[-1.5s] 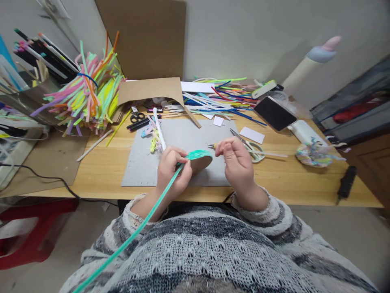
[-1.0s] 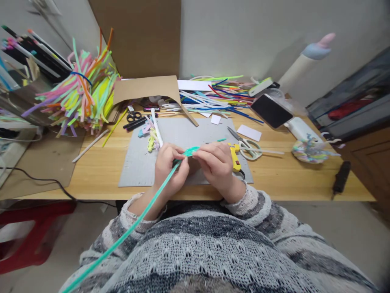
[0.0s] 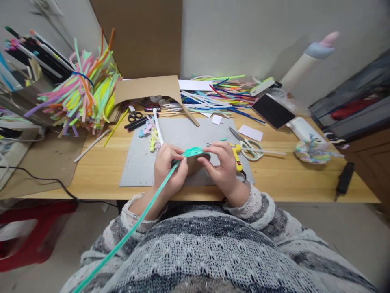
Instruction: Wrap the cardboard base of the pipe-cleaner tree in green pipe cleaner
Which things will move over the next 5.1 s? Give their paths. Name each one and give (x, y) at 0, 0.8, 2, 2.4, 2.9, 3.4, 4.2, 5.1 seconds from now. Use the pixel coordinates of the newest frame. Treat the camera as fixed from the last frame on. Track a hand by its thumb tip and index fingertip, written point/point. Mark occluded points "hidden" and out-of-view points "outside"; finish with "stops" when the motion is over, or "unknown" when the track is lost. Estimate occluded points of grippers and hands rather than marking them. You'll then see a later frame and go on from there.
pipe-cleaner tree with round cardboard base: (193, 160) (195, 161) (200, 166) (200, 170) (199, 169) (200, 170) (200, 166) (198, 166)
long green pipe cleaner: (139, 222) (140, 225) (128, 247) (139, 246) (148, 238) (147, 240) (136, 241) (133, 241)
left hand: (185, 159)/(182, 161) (186, 162)/(184, 163) (193, 165)/(191, 169) (193, 171)/(192, 173) (193, 171)/(192, 174) (194, 172)/(193, 174) (192, 169)/(190, 171) (192, 167)/(190, 170)
right hand: (200, 158)/(203, 152) (218, 150)/(214, 149) (206, 160)/(200, 154) (207, 167)/(201, 158) (205, 164)/(201, 161) (202, 169)/(198, 161) (215, 162)/(202, 155) (207, 167)/(206, 161)

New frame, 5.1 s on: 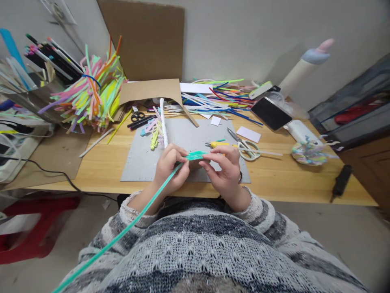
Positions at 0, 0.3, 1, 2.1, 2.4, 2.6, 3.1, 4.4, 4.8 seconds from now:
pipe-cleaner tree with round cardboard base: (194, 161) (195, 162) (195, 161) (186, 166) (185, 164) (187, 160) (191, 156) (180, 157) (180, 157)
long green pipe cleaner: (130, 225) (131, 226) (127, 227) (142, 225) (141, 226) (141, 224) (307, 174) (272, 165) (264, 132)
yellow hot glue gun: (225, 146) (225, 146) (225, 146) (225, 146) (225, 146) (225, 146) (225, 146) (225, 149) (255, 144)
left hand: (188, 162)/(185, 164) (188, 162)/(185, 164) (187, 162)/(184, 164) (188, 168)/(183, 162) (185, 164)/(184, 160) (187, 162)/(187, 156) (184, 158)/(189, 145) (178, 158)/(162, 142) (173, 158)/(167, 152)
right hand: (202, 163)/(200, 157) (209, 158)/(208, 159) (234, 151)/(229, 170) (200, 163)/(193, 157) (200, 163)/(195, 153) (202, 163)/(196, 157) (199, 148)/(199, 150) (229, 161)/(232, 157) (258, 148)/(256, 152)

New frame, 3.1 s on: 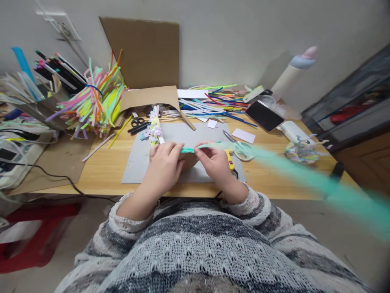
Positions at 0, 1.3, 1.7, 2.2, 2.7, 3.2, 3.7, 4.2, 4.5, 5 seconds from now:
pipe-cleaner tree with round cardboard base: (188, 157) (177, 158) (178, 158) (178, 156) (183, 156) (182, 155) stops
long green pipe cleaner: (292, 169) (261, 163) (253, 132) (257, 142) (231, 144) (217, 148) (204, 152) (204, 149) stops
yellow hot glue gun: (229, 157) (221, 151) (249, 145) (241, 144) (231, 143) (219, 141) (208, 135) (208, 133) (209, 133) (213, 133)
left hand: (181, 160)/(185, 147) (175, 160)/(160, 144) (171, 160)/(165, 154) (172, 157)/(166, 151) (178, 158)/(175, 148) (181, 159)/(180, 147) (180, 158)/(178, 148) (179, 158)/(177, 148) (178, 159)/(176, 149) (176, 159)/(173, 150)
right hand: (194, 149)/(195, 151) (225, 162)/(228, 158) (250, 147)/(249, 152) unknown

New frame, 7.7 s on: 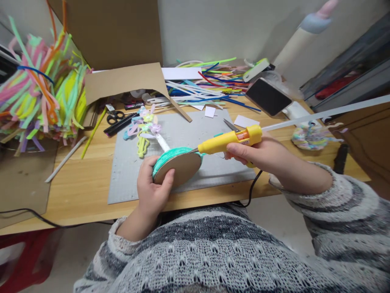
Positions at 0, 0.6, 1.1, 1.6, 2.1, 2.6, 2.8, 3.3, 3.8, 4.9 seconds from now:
long green pipe cleaner: hidden hidden hidden (216, 175) (218, 172) (210, 151) (232, 149) (241, 147) stops
yellow hot glue gun: (233, 140) (234, 140) (234, 140) (236, 142) (238, 144) (240, 153) (248, 160) (248, 155) (245, 171) (237, 161)
right hand: (223, 146)/(229, 159) (223, 146)/(230, 156) (224, 146)/(232, 156) (227, 147)/(237, 159) (228, 149)/(240, 161) (231, 161)/(236, 167) (241, 167)/(241, 174) (249, 162)/(244, 166) (235, 182)/(229, 179) (228, 165)/(225, 169)

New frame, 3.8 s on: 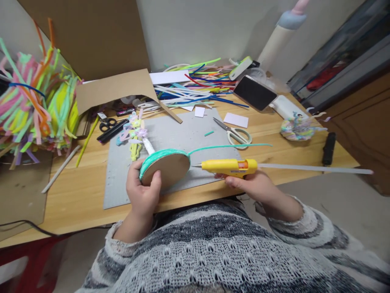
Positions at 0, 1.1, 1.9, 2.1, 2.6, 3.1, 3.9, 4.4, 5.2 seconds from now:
long green pipe cleaner: (230, 146) (228, 144) (228, 145) (225, 145) (226, 147) (227, 145) (286, 119) (217, 62) (161, 63)
yellow hot glue gun: (232, 167) (223, 157) (223, 160) (224, 161) (231, 155) (220, 158) stops
right hand: (222, 178)/(218, 176) (214, 162)/(214, 166) (215, 165)/(214, 165) (215, 167)/(215, 165) (228, 161)/(226, 166) (218, 155)/(221, 160) (189, 150)/(188, 152) (178, 148)/(178, 152) (163, 149)/(172, 154)

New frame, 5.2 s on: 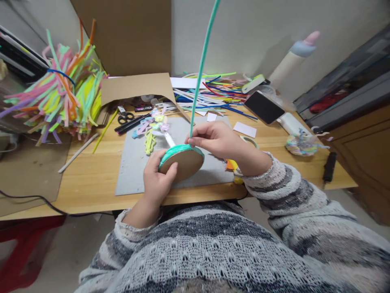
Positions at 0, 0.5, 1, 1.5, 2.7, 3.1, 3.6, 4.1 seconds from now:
long green pipe cleaner: (201, 69) (177, 62) (111, 65) (116, 80) (92, 94) (91, 99) (73, 137) (72, 137)
left hand: (175, 163)/(171, 153) (176, 154)/(172, 134) (173, 130)/(176, 130) (171, 130)/(176, 132) (168, 133)/(173, 134) (165, 135)/(173, 136) (155, 145)/(164, 146) (157, 148)/(166, 150)
right hand: (186, 143)/(192, 149) (179, 145)/(182, 147) (197, 134)/(189, 132) (202, 150)/(190, 148) (189, 146)/(184, 149) (190, 147)/(185, 149) (190, 147)/(185, 149) (189, 145)/(182, 148)

